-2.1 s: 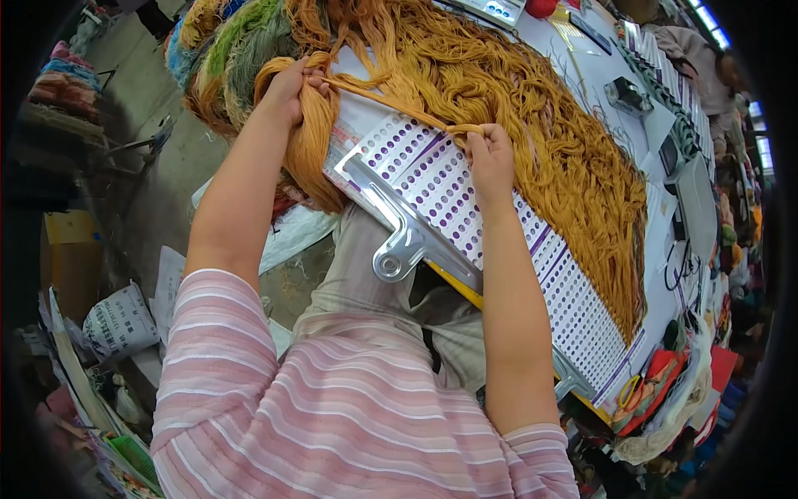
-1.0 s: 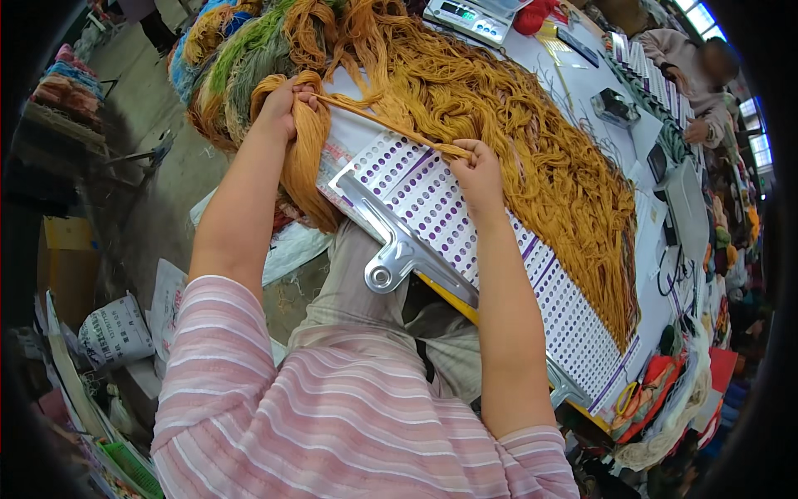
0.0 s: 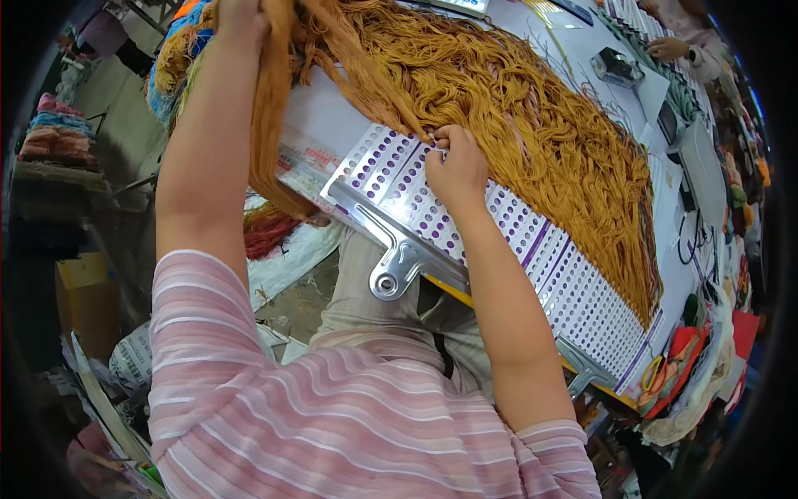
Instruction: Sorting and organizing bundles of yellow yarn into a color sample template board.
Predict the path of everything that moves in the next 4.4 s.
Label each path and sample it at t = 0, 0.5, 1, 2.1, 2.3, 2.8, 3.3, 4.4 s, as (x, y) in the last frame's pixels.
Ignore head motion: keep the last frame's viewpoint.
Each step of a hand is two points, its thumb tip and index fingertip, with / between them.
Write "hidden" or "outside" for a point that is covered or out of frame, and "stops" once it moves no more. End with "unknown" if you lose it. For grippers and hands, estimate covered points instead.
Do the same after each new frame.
large golden-yellow yarn hank: (269, 94) (316, 157) (354, 287) (343, 139) (382, 143) (387, 148) (379, 144) (399, 165)
thin yellow yarn bundle: hidden hidden hidden (575, 241) (564, 233) (561, 238) (559, 234) (531, 227)
left hand: outside (241, 52)/(370, 20) (222, 202)/(447, 153) (442, 148)/(441, 152) (431, 146)/(428, 154) (429, 145)/(428, 149) (419, 130)/(412, 134) (441, 159)/(435, 141)
right hand: (433, 150)/(436, 137) (440, 163)/(444, 140) (445, 264)/(436, 245) (456, 149)/(451, 158) (440, 150)/(437, 150) (441, 154)/(439, 153) (438, 160)/(440, 157) (448, 156)/(453, 137)

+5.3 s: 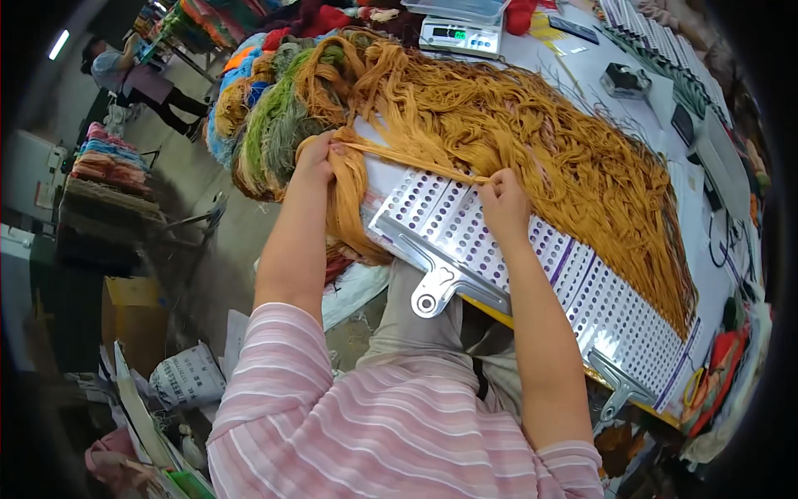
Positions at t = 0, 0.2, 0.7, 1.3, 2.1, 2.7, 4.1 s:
large golden-yellow yarn hank: (347, 187) (322, 163) (352, 135) (425, 263) (290, 189) (401, 177) (412, 173)
thin yellow yarn bundle: (418, 162) (401, 143) (425, 143) hidden hidden hidden hidden
thin yellow yarn bundle: hidden hidden hidden hidden (677, 324) (605, 283) (580, 273)
left hand: (333, 128)/(335, 131) (306, 88)/(307, 90) (376, 61)/(380, 49) (345, 184)/(493, 168) (260, 111)/(274, 108) (487, 188)/(487, 193) (486, 191)/(477, 178)
right hand: (485, 185)/(490, 187) (479, 188)/(487, 182) (487, 184)/(490, 177) (475, 245)/(483, 247) (758, 285)/(755, 258) (495, 189)/(495, 191) (502, 195)/(510, 191)

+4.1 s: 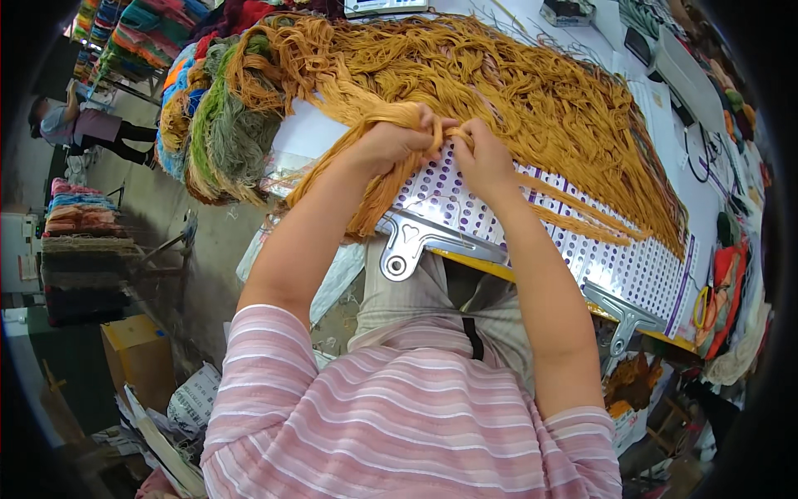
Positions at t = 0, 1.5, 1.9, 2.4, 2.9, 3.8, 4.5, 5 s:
large golden-yellow yarn hank: (355, 140) (272, 111) (365, 143) (382, 191) (245, 182) (399, 158) (386, 156) (380, 143)
thin yellow yarn bundle: (555, 206) (372, 85) hidden hidden hidden hidden hidden hidden
thin yellow yarn bundle: hidden hidden hidden (475, 156) (534, 187) (585, 219) (575, 210) (570, 214)
left hand: (436, 141)/(424, 129) (263, 1)/(266, 0) (302, 44)/(409, 28) (307, 91)/(426, 91) (178, 112)/(186, 115) (448, 145)/(445, 150) (404, 94)/(417, 110) (452, 155)/(449, 141)
right hand: (455, 142)/(463, 136) (445, 150)/(456, 135) (449, 130)/(464, 102) (548, 118)/(536, 126) unknown

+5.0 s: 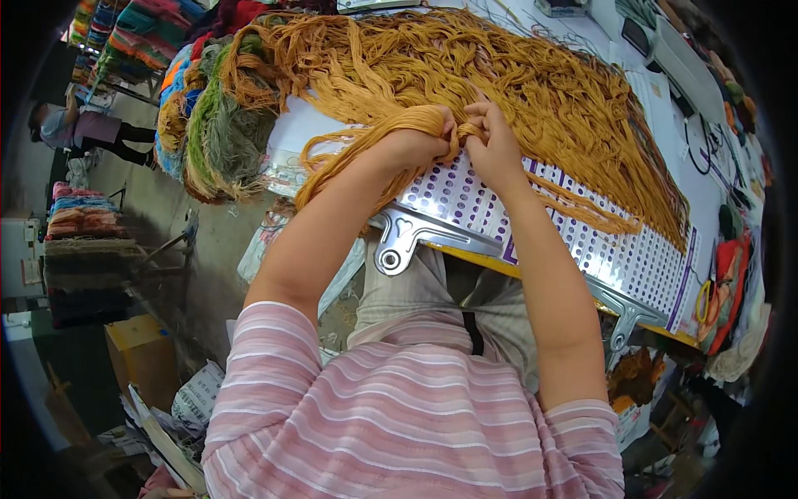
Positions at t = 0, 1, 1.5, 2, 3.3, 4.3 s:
large golden-yellow yarn hank: (374, 137) (316, 163) (272, 113) (373, 161) (257, 165) (373, 141)
thin yellow yarn bundle: (567, 206) (385, 119) (365, 76) hidden hidden hidden
thin yellow yarn bundle: hidden hidden hidden hidden (696, 271) (601, 215)
left hand: (447, 147)/(443, 134) (298, 94)/(298, 99) (249, 3)/(252, 5) (283, 67)/(422, 41) (209, 88)/(221, 87) (461, 140)/(454, 147)
right hand: (470, 139)/(469, 112) (464, 141)/(470, 139) (451, 148)/(460, 131) (449, 145)/(466, 113) (760, 213)/(758, 170) (467, 153)/(467, 150)

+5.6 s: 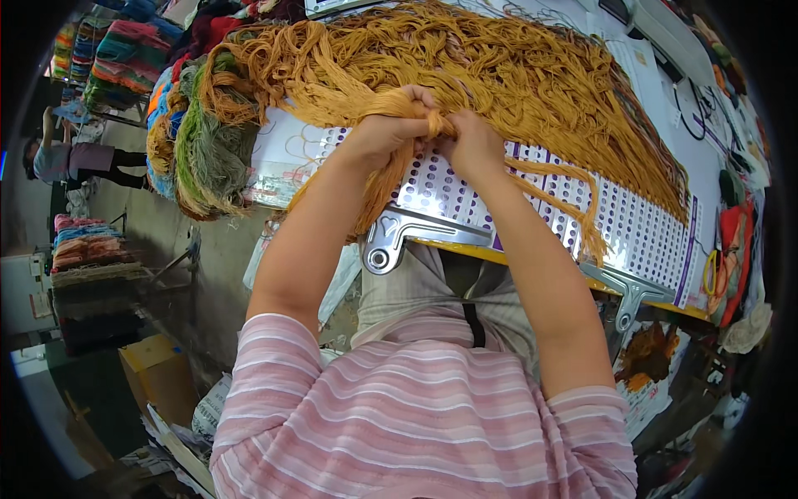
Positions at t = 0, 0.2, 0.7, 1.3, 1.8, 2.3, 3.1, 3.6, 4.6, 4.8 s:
large golden-yellow yarn hank: (384, 156) (369, 157) (334, 170) (339, 158) (331, 158) (314, 159) (268, 148) (289, 148) (253, 194) (249, 186)
thin yellow yarn bundle: (555, 185) (529, 169) (408, 121) (395, 114) (391, 115) (378, 114) (352, 99) (366, 95) hidden hidden
left hand: (441, 120)/(431, 103) (400, 101)/(387, 90) (365, 114)/(363, 112) (310, 94)/(315, 97) (295, 87)/(308, 92) (273, 105)/(287, 96) (224, 67)/(231, 66) (264, 62)/(287, 45) (150, 165)/(158, 163) (185, 122)/(195, 128)
right hand: (445, 143)/(445, 130) (449, 137)/(453, 130) (449, 133)/(456, 131) (446, 136)/(454, 132) (442, 135)/(450, 131) (442, 127)/(450, 129) (445, 143)/(450, 125) (445, 132)/(443, 118) unknown

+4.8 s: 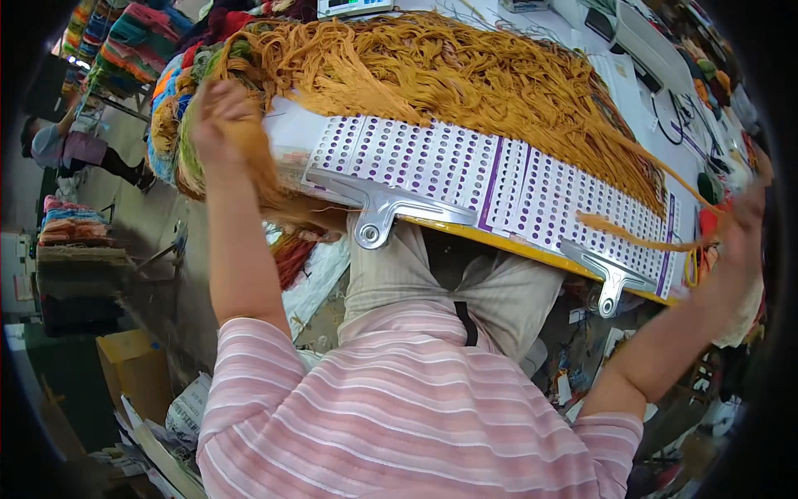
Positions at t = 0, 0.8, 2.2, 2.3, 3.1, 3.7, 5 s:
large golden-yellow yarn hank: (256, 156) (357, 143) (400, 141) (391, 140) (276, 132) (359, 113) (262, 134)
thin yellow yarn bundle: (623, 174) (579, 188) (541, 174) (530, 168) (368, 91) hidden hidden
left hand: (207, 89)/(215, 95) (446, 132)/(445, 139) (438, 107)/(436, 93) (432, 100)/(430, 89) (250, 39)/(255, 44) (335, 27)/(391, 17) (222, 72)/(242, 61)

